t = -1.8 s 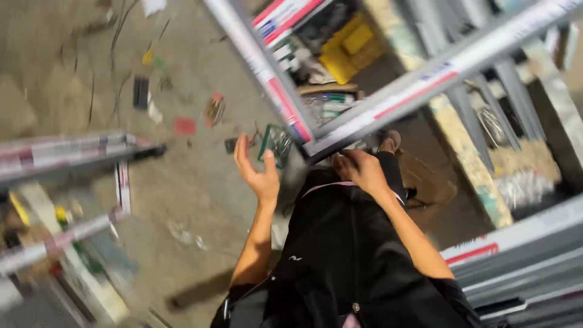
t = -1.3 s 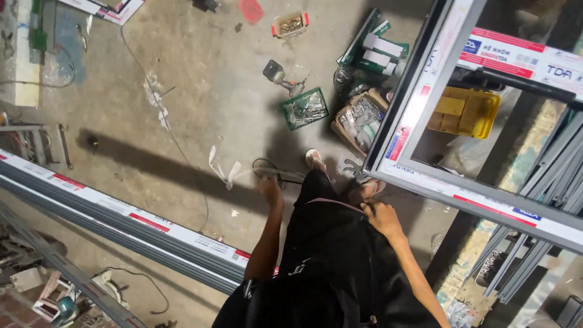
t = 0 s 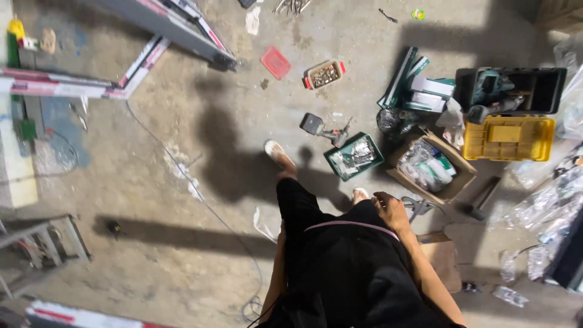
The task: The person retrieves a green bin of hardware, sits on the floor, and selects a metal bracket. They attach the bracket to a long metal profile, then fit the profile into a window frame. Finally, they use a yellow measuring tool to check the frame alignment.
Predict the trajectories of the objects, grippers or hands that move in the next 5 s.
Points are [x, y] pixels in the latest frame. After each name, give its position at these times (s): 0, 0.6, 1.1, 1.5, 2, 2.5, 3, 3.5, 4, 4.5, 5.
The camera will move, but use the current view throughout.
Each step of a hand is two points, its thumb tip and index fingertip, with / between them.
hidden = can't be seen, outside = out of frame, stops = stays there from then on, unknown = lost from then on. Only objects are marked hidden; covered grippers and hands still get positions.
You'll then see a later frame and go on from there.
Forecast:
yellow combination square with steel ruler: hidden hidden outside outside outside [345, 149] [424, 327] outside outside outside outside
left hand: [285, 218]/[284, 222] [243, 79]/[241, 79] [290, 1]/[289, 5] outside [309, 5]/[310, 9] [291, 157]/[285, 161] [419, 269]/[404, 276] outside outside outside outside
right hand: [375, 199]/[373, 194] [282, 108]/[282, 108] [302, 16]/[302, 19] outside outside [329, 150]/[347, 146] [380, 308]/[373, 311] outside outside outside outside

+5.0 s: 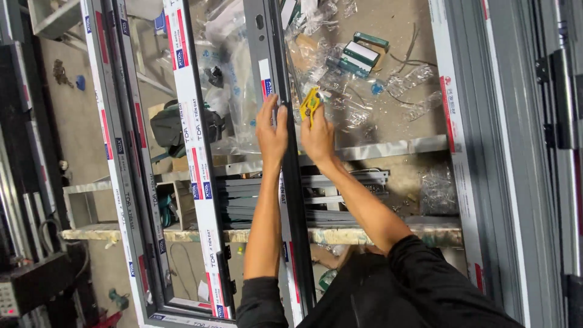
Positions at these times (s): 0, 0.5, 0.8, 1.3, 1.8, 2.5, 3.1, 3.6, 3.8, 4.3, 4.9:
yellow combination square with steel ruler: [306, 98] [283, 88] [273, 62] [268, 45] [272, 75] [266, 41] [267, 28] [268, 46] [266, 82] [308, 108] [302, 91]
left hand: [283, 111]/[276, 98] [260, 70]/[256, 58] [243, 75]/[242, 66] [244, 76]/[245, 67] [244, 75]/[244, 65] [246, 73]/[245, 66] [243, 74]/[244, 64] [242, 75]/[242, 65] [242, 73]/[241, 64] [241, 73]/[240, 63] [286, 62]/[242, 39]
right hand: [307, 120]/[311, 108] [285, 102]/[289, 88] [276, 82]/[280, 58] [274, 71]/[277, 46] [277, 86]/[279, 66] [271, 53]/[277, 34] [271, 44]/[276, 22] [276, 71]/[279, 50] [275, 89]/[276, 67] [308, 110]/[309, 106] [306, 95]/[308, 110]

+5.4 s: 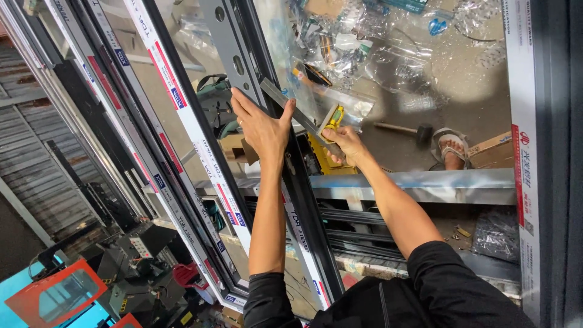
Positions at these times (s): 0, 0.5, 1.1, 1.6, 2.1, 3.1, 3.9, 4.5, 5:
yellow combination square with steel ruler: [317, 120] [315, 120] [320, 107] [318, 96] [297, 59] [287, 32] [312, 84] [391, 162] [400, 184]
left hand: [294, 101]/[233, 89] [292, 102]/[232, 91] [292, 100]/[234, 91] [293, 98]/[233, 91] [294, 96]/[235, 91] [294, 98]/[235, 93] [283, 97]/[233, 93] [300, 203]/[264, 196] [280, 125]/[241, 125]
right hand: [319, 129]/[328, 144] [319, 129]/[330, 144] [323, 115]/[338, 126] [318, 106]/[333, 120] [297, 67]/[308, 89] [285, 41]/[294, 66] [307, 95]/[321, 114] [387, 174]/[391, 194] [397, 198]/[400, 214]

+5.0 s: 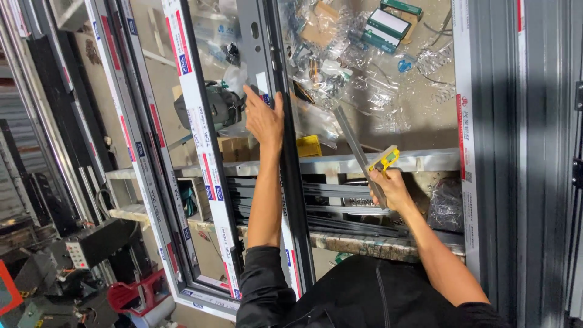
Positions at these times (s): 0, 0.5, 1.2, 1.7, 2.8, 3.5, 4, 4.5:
yellow combination square with steel ruler: [372, 159] [368, 167] [362, 175] [335, 127] [271, 50] [295, 4] outside outside
left hand: [278, 94]/[244, 87] [272, 47]/[237, 25] [260, 8]/outside [238, 78]/[221, 72] [272, 134]/[256, 126] [272, 133]/[257, 125] [275, 136]/[259, 128] [274, 133]/[253, 127]
right hand: [369, 169]/[370, 185] [365, 178]/[371, 194] [360, 191]/[367, 200] [339, 148]/[336, 135] [279, 84]/[283, 61] [299, 31]/[299, 13] outside outside

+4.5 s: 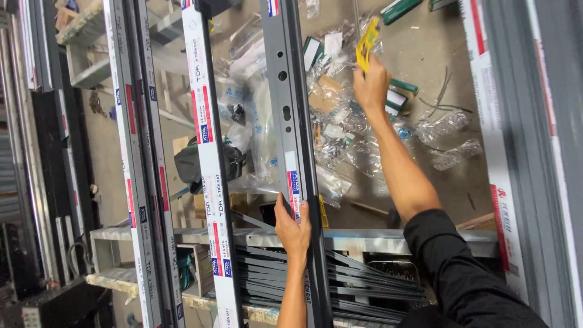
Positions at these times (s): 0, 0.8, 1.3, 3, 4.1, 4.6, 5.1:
yellow combination square with steel ruler: [364, 44] [402, 326] outside [331, 105] [323, 78] [325, 75] [346, 134]
left hand: [304, 202]/[279, 193] outside outside unknown
right hand: [360, 67]/[361, 56] outside outside [329, 123]/[325, 120] [320, 97]/[314, 101] [323, 92]/[316, 97] [342, 147]/[336, 145]

